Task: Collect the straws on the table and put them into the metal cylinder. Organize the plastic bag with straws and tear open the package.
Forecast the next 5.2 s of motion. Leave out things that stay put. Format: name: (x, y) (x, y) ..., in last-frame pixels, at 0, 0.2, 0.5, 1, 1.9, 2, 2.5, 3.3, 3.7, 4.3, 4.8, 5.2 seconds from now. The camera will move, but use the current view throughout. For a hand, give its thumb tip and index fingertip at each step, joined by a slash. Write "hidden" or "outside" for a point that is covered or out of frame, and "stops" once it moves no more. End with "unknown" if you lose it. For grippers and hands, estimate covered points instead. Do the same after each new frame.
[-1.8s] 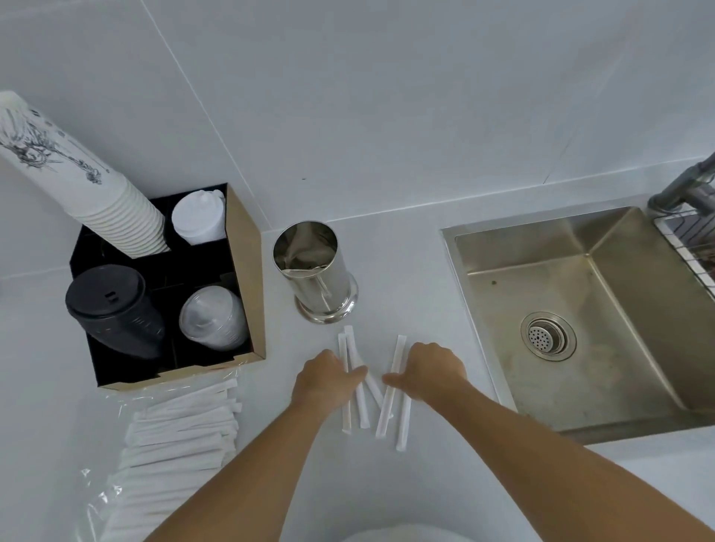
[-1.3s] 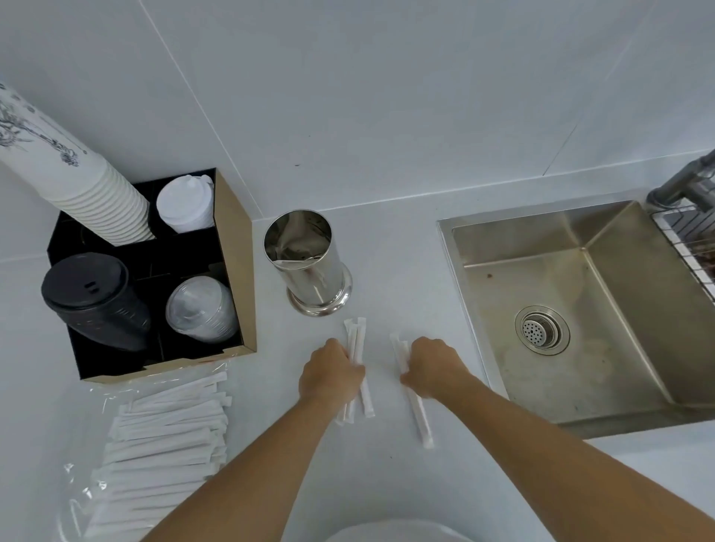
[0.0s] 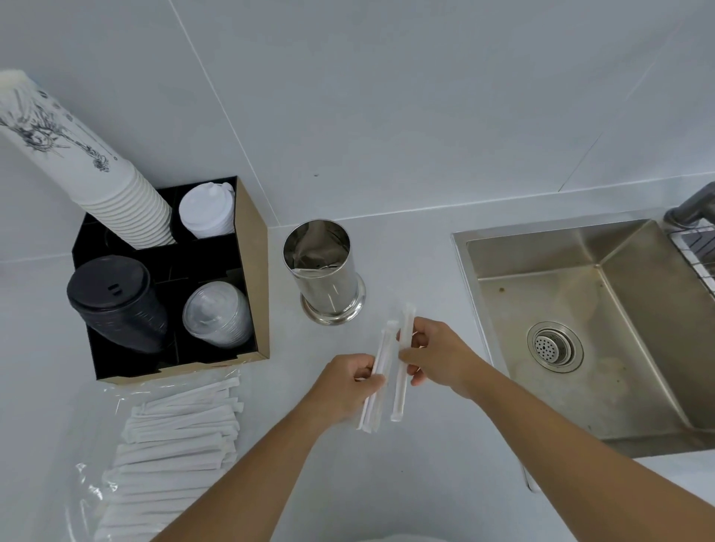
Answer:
small bunch of wrapped straws: (389, 369) (387, 364) (384, 356) (382, 347) (324, 205) (324, 210) hidden hidden hidden hidden hidden hidden
clear plastic bag: (162, 453) (162, 453) (162, 453) (162, 453) (162, 453) (162, 453) (162, 453) (162, 453) (162, 453) (131, 485) (190, 487) (314, 469)
large bundle of wrapped straws: (173, 453) (173, 453) (173, 453) (173, 453) (173, 453) (173, 453) (173, 453) (173, 453) (173, 453) (73, 512) (158, 509) (313, 483)
left hand: (381, 377)/(388, 373) (382, 373)/(395, 367) (382, 363)/(394, 363) (390, 373)/(389, 367) (330, 240)/(329, 233) (328, 241)/(326, 238) (281, 252)/(285, 239) (70, 466)/(84, 458) (2, 524)/(13, 519) (53, 483)/(50, 510) (89, 489)/(86, 518) (203, 469)/(202, 500)
right hand: (404, 356)/(393, 343) (394, 352)/(384, 339) (378, 338)/(383, 337) (370, 352)/(371, 354) (321, 204)/(316, 209) (319, 211)/(316, 216) (312, 252)/(313, 259) (327, 342)/(319, 349) (275, 416)/(272, 420) (252, 460)/(242, 473) (305, 453)/(299, 471) (420, 436)/(416, 449)

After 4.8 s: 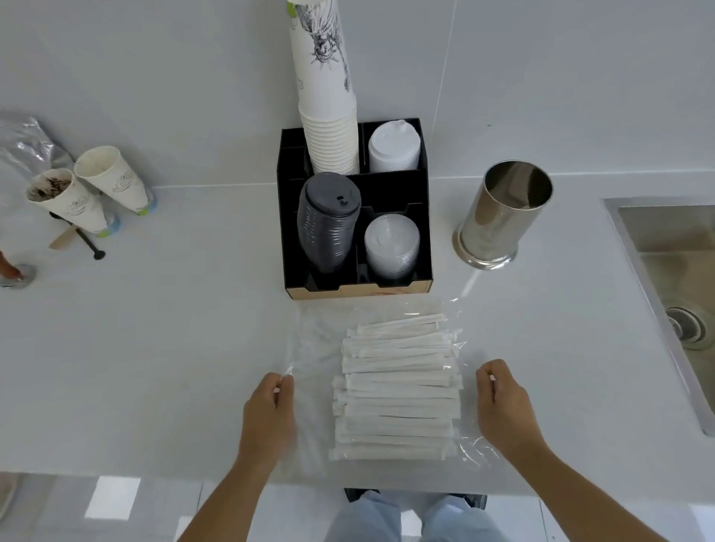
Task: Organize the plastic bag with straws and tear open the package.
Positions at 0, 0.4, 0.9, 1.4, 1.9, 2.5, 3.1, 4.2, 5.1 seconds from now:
clear plastic bag: (385, 387) (498, 388) (515, 381) (522, 379) stops
large bundle of wrapped straws: (399, 387) (529, 389) (542, 382) stops
left hand: (290, 377)/(290, 401) (392, 374)/(394, 400) (430, 379)/(407, 344) (444, 352)/(448, 317) (445, 357)/(431, 301) (439, 355)/(429, 316) (423, 327)/(424, 330) (417, 334)/(420, 338) (420, 339)/(422, 345)
right hand: (487, 373)/(484, 387) (601, 371)/(599, 381) (623, 380)/(619, 366) (464, 427)/(461, 401) (463, 464)/(459, 429) (493, 487)/(481, 468) (435, 403)/(443, 375) (455, 435)/(458, 402) (471, 465)/(470, 432)

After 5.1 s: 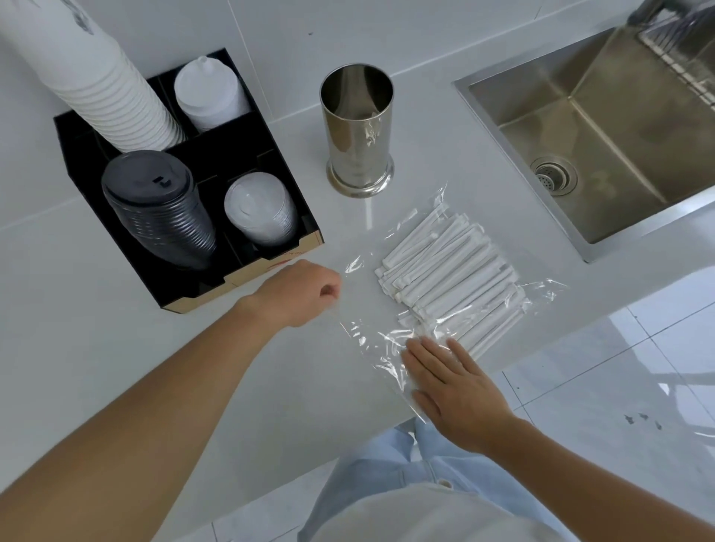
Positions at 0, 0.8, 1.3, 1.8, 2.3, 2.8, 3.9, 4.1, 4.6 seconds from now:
clear plastic bag: (438, 291) (436, 297) (425, 298) (420, 305) (414, 309) (425, 304) (420, 287) (407, 275) (353, 221)
large bundle of wrapped straws: (452, 279) (452, 279) (452, 279) (452, 279) (452, 279) (452, 279) (456, 286) (450, 272) (432, 232)
left hand: (328, 294)/(333, 300) (334, 334)/(332, 347) (328, 381)/(334, 385) (305, 355)/(309, 355) (326, 363)/(316, 363) (370, 383)/(370, 382) (400, 376)/(405, 383) (386, 365)/(393, 367) (333, 318)/(341, 315)
right hand: (417, 387)/(409, 357) (443, 384)/(430, 355) (421, 370)/(424, 350) (421, 371)/(405, 345) (437, 293)/(422, 278) (427, 237)/(410, 227) (428, 198)/(440, 202) (433, 184)/(443, 188) (433, 100)/(446, 110)

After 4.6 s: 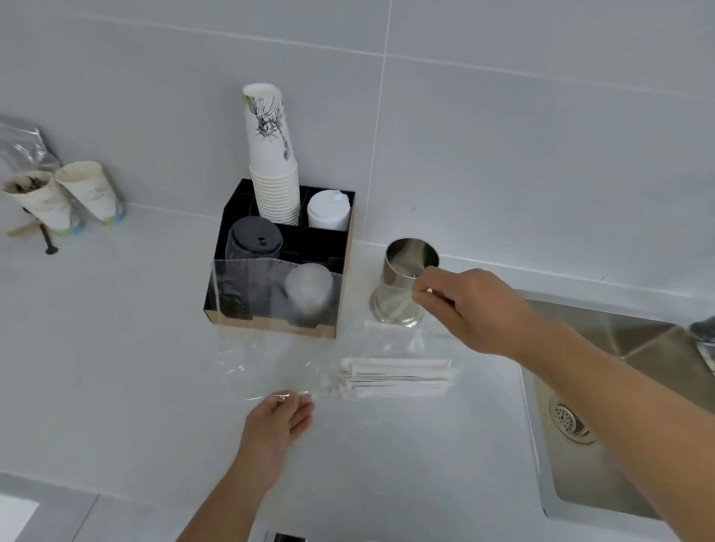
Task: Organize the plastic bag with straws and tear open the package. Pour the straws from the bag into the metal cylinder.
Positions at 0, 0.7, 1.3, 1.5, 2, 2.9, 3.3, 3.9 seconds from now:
clear plastic bag: (346, 333) (345, 205) (397, 191) (416, 199) (460, 171) (524, 192) (539, 186) (525, 212)
large bundle of wrapped straws: (393, 375) (362, 281) (406, 281) (409, 287) (450, 251) (530, 271) (555, 264) (539, 279)
left hand: (296, 395)/(304, 398) (279, 274)/(320, 264) (402, 252)/(425, 243) (405, 247)/(425, 248) (405, 211)/(440, 222) (373, 228)/(390, 231) (420, 235)/(452, 241) (443, 246)/(491, 245)
right hand: (420, 291)/(428, 301) (403, 105)/(417, 131) (464, 49)/(470, 64) (501, 80)/(497, 48) (567, 197)/(558, 202) (688, 165)/(660, 193) (689, 132)/(665, 151) (634, 149)/(618, 173)

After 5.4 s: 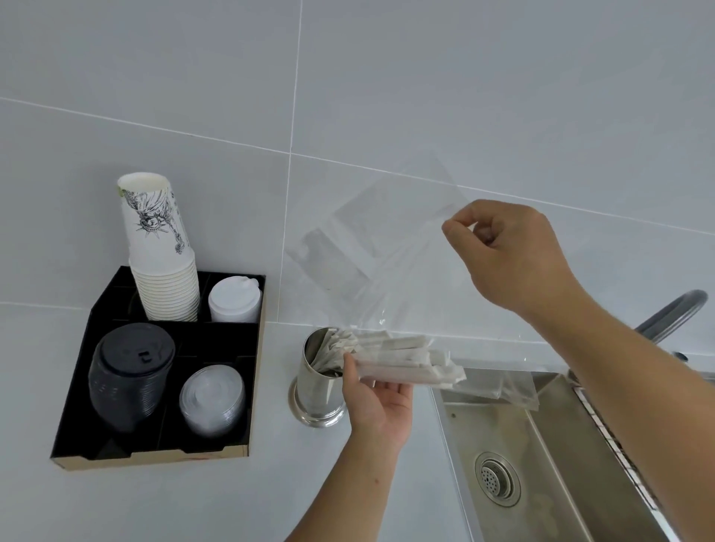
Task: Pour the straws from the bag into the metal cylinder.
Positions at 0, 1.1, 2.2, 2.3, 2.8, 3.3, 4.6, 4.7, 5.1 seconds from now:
clear plastic bag: (408, 285) (395, 268) (398, 252) (405, 247) (409, 255) (412, 274) (476, 229) (480, 230) (514, 242)
large bundle of wrapped straws: (391, 360) (370, 350) (351, 347) (348, 347) (343, 349) stops
left hand: (354, 346)/(382, 343) (364, 355)/(377, 350) (361, 355)/(383, 354) (374, 355)/(388, 359) (377, 347)/(382, 347) (372, 349)/(381, 354) (398, 350)/(411, 352) (397, 353)/(410, 356) (400, 361)/(409, 362)
right hand: (451, 222)/(448, 243) (419, 186)/(419, 204) (411, 163)/(413, 179) (423, 159)/(423, 174) (410, 175)/(414, 190) (417, 221)/(406, 206) (520, 153)/(509, 149) (526, 152)/(513, 147) (584, 146)/(564, 158)

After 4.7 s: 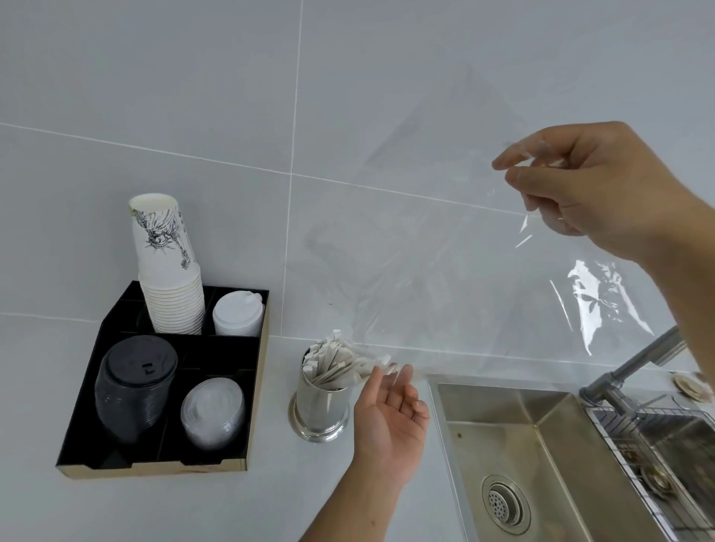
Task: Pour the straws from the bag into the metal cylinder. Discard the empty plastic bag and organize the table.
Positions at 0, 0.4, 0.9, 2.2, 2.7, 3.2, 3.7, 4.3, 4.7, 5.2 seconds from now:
clear plastic bag: (464, 246) (497, 259) (588, 286) (606, 481) (512, 536) outside outside outside outside outside
left hand: (390, 367)/(404, 371) (394, 376)/(404, 377) (421, 389)/(423, 389) (408, 468)/(406, 464) outside outside outside outside outside outside
right hand: (506, 171)/(492, 167) (557, 166)/(539, 177) (688, 185)/(662, 200) (696, 431)/(690, 451) (588, 487)/(589, 518) outside outside outside outside outside

